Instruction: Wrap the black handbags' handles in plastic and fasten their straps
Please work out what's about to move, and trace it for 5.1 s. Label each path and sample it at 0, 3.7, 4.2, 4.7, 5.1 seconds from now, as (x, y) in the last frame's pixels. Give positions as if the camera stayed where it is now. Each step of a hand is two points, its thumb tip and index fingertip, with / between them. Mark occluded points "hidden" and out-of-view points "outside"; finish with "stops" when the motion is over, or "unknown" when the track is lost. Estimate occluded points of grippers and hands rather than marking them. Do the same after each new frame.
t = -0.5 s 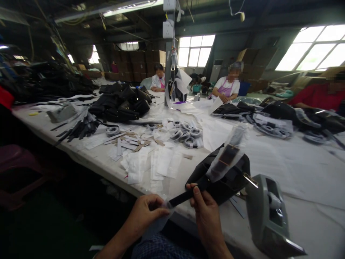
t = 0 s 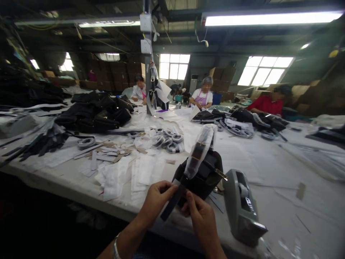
black handbag: (198, 175) hidden (196, 180) (197, 184) (195, 181)
clear plastic sleeve: (171, 203) hidden (178, 193) (179, 195) (174, 198)
piece of clear tape: hidden (261, 213) (261, 234) (208, 227) (179, 194)
right hand: (187, 192)/(180, 199) (267, 226)/(260, 219) (263, 239)/(255, 237) (210, 230)/(205, 237) (181, 190)/(182, 202)

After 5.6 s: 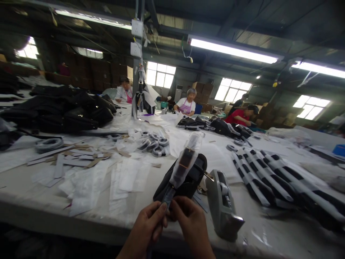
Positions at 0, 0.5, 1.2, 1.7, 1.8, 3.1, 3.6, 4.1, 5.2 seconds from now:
black handbag: (181, 182) (180, 179) (183, 178) (179, 183) (179, 185) (177, 167) (177, 180) (182, 179) (186, 185)
left hand: (168, 203)/(168, 217) (172, 205)/(171, 221) (169, 205)/(166, 222) (167, 205)/(169, 217) (169, 204)/(172, 216) (157, 193)/(154, 185) (159, 201)/(158, 199) unknown
right hand: (171, 201)/(169, 204) (167, 201)/(166, 204) (171, 193)/(160, 197) (198, 189)/(185, 194) (203, 175)/(198, 167) (215, 91)/(219, 110) (213, 125)/(211, 128) (174, 192)/(168, 204) (173, 209)/(165, 207)

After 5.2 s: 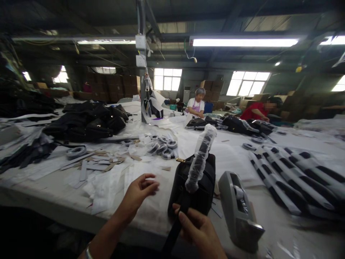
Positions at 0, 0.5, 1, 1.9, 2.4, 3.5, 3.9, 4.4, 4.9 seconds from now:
clear plastic sleeve: hidden (156, 229) (145, 247) (148, 252) (147, 254) (176, 224) (183, 209) (175, 233) (182, 208)
left hand: (158, 183)/(156, 177) (164, 215)/(160, 222) (155, 237)/(148, 239) (157, 236)/(157, 236) (157, 233)/(159, 231) (183, 208)/(183, 208) (180, 218)/(188, 210) (171, 221)/(174, 214) (186, 214)/(182, 212)
right hand: (179, 211)/(173, 209) (177, 221)/(173, 222) (183, 207)/(180, 202) (177, 205)/(174, 204) (177, 207)/(174, 206) (186, 201)/(186, 213) (189, 203)/(184, 215) (188, 201)/(186, 216) (251, 209)/(249, 204)

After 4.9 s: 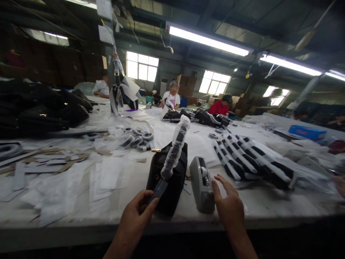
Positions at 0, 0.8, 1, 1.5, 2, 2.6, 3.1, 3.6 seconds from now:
clear plastic sleeve: (156, 194) (158, 195) (158, 195) (157, 197) (156, 198) (158, 199) (158, 197) (159, 201)
piece of clear tape: hidden (214, 195) (213, 198) (177, 212) (161, 198) hidden hidden hidden
left hand: (160, 198)/(157, 197) (160, 201)/(156, 198) (161, 200)/(158, 197) (160, 199)/(159, 195) (159, 201)/(161, 199) (158, 197)/(157, 211) (159, 202)/(160, 216) (159, 204)/(163, 220)
right hand: (211, 182)/(211, 179) (218, 199)/(216, 198) (213, 203)/(213, 203) (178, 205)/(177, 212) (161, 195)/(160, 197) (163, 199)/(161, 201) (158, 197)/(156, 199) (168, 192)/(151, 199)

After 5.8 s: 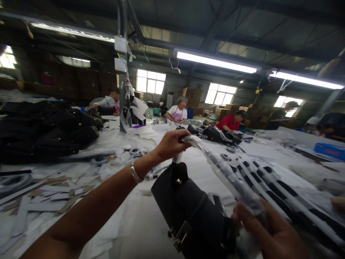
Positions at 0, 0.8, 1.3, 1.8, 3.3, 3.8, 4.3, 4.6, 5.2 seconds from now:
black handbag: (194, 216) (194, 227) (184, 194) (184, 209) (211, 236) (190, 243) (181, 248) (184, 238) (186, 233)
coiled plastic-wrapped strap: hidden hidden (148, 167) (161, 163) (196, 189) (180, 180) (174, 179) (179, 177) (175, 180)
left hand: (191, 144)/(193, 142) (192, 188)/(195, 184) (156, 175)/(155, 172) (161, 163)/(161, 161) (198, 187)/(192, 183) (180, 183)/(175, 172) (175, 182)/(170, 171) (180, 177)/(177, 169) unknown
right hand: (233, 206)/(233, 209) (194, 210)/(188, 202) (186, 181)/(188, 173) (183, 198)/(173, 199) (215, 213)/(209, 199) (195, 224)/(188, 220) (187, 213)/(187, 217) (195, 221)/(188, 220) (196, 224)/(188, 222)

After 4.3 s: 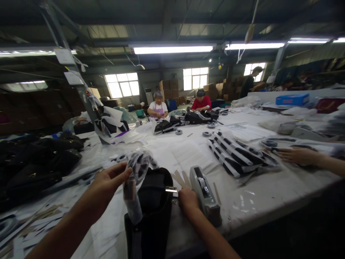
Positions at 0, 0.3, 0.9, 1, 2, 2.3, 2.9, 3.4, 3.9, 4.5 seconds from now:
black handbag: (151, 211) (153, 203) (155, 200) (155, 199) (140, 210) (139, 218) (143, 222) (146, 215) (139, 215) (136, 221)
coiled plastic-wrapped strap: (139, 165) (143, 163) (141, 166) (141, 167) (135, 168) (134, 170) (136, 171) (140, 170) (141, 172) (138, 176)
brown cardboard strip: hidden hidden (180, 182) (180, 182) (156, 180) (149, 182) (140, 178) (136, 176) (123, 174) (132, 181)
left hand: (135, 168)/(138, 161) (140, 162)/(143, 157) unknown
right hand: (175, 190)/(177, 193) (183, 193)/(179, 195) (185, 195)/(179, 197) (185, 196)/(179, 198) (166, 181)/(167, 188) (154, 181)/(156, 185) (139, 176)/(135, 176) (140, 177)/(137, 179) (140, 175)/(136, 182) (155, 164)/(139, 177)

